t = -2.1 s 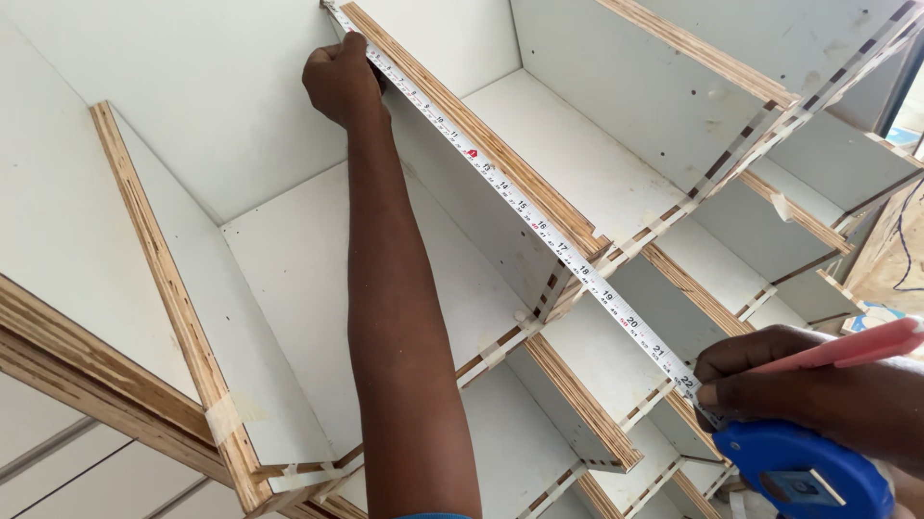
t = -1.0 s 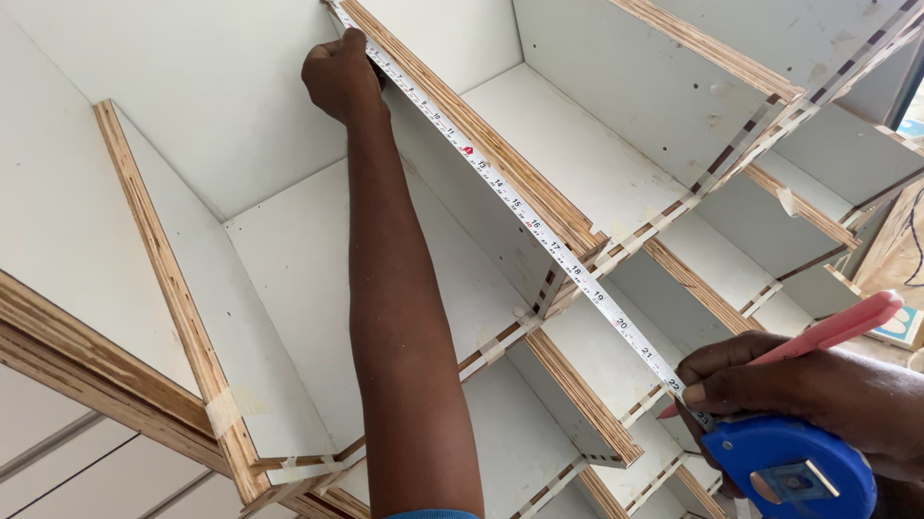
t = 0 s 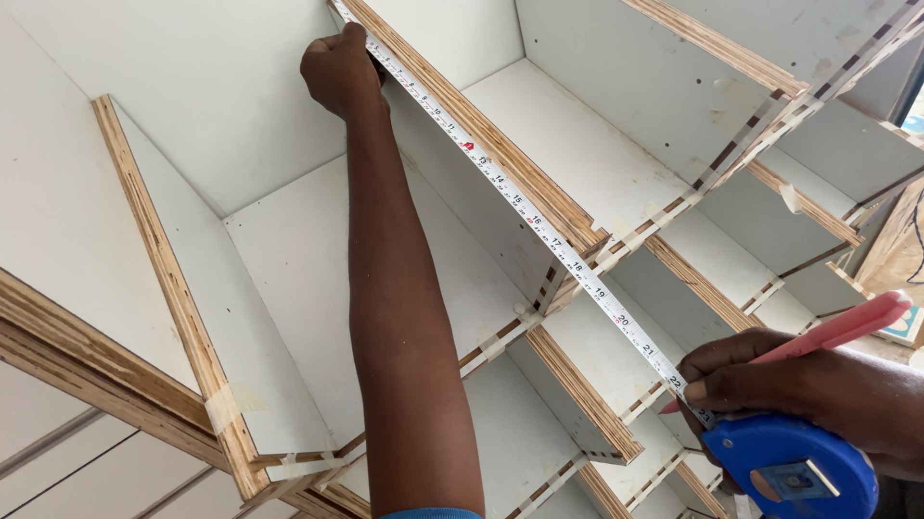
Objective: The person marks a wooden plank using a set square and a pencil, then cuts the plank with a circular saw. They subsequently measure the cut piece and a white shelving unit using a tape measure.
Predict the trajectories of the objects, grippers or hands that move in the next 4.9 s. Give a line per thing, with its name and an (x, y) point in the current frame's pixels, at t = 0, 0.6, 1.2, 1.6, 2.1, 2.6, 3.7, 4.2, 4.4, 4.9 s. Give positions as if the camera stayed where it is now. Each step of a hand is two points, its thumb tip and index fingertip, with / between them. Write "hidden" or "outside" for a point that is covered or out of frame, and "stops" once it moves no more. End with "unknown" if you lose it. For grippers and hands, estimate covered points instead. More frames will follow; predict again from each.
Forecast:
blue tape measure: (788, 464) (788, 466) (797, 469) (832, 448) (819, 427) (796, 429) (794, 416) (787, 413) stops
pink pen: (808, 340) (808, 341) (820, 347) (846, 329) (828, 310) (810, 308) (803, 309) (797, 315) (793, 313) (787, 319)
left hand: (353, 28)/(354, 41) (353, 30)/(351, 42) (359, 7)/(361, 26) (378, 13)/(369, 27) (372, 22)/(369, 37) (366, 23)/(358, 33) stops
right hand: (689, 381)/(700, 386) (696, 384)/(704, 377) (699, 386)/(706, 386) (725, 375)/(744, 397) (724, 359)/(723, 372) (710, 363)/(714, 373) (708, 361)/(712, 376) (700, 360)/(696, 353) (697, 360)/(692, 354) (704, 375)/(685, 373)

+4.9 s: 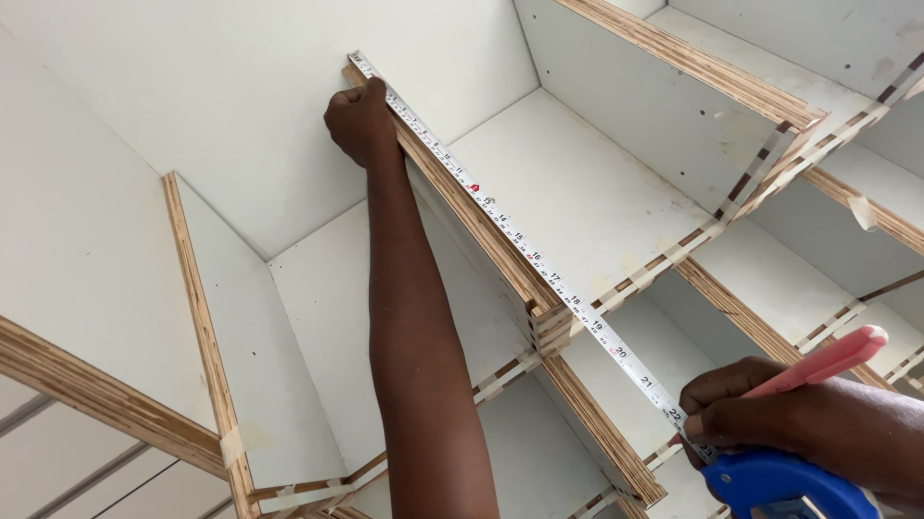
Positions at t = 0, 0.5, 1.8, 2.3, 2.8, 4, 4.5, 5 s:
blue tape measure: (787, 486) (779, 494) (769, 495) outside outside outside outside outside
pink pen: (801, 373) (790, 380) (783, 375) (890, 413) outside outside outside outside
left hand: (378, 84)/(373, 96) (376, 84)/(370, 96) (375, 83)/(370, 98) (338, 32)/(349, 58) outside/(714, 34) outside/(563, 8) outside/(553, 9) (544, 4)/(536, 17)
right hand: (704, 429)/(688, 423) (701, 437)/(682, 428) (673, 427)/(685, 462) (731, 425)/(755, 452) outside outside outside outside

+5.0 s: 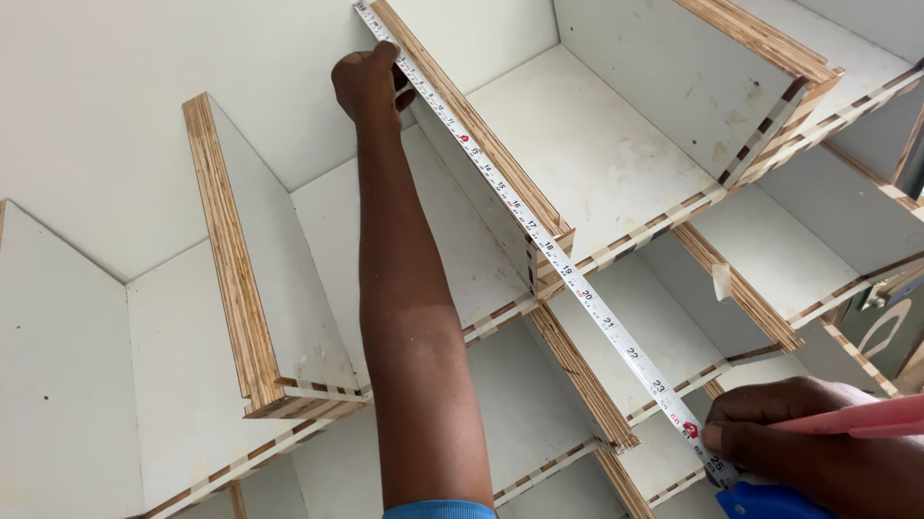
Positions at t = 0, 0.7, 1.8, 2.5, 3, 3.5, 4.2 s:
blue tape measure: (770, 503) (737, 500) (736, 488) (736, 488) (732, 494) (731, 495) (758, 482)
left hand: (392, 47)/(390, 58) (395, 49)/(392, 59) (396, 51)/(392, 62) (396, 54)/(394, 66) (396, 52)/(394, 64) (397, 53)/(395, 64) (410, 34)/(402, 44)

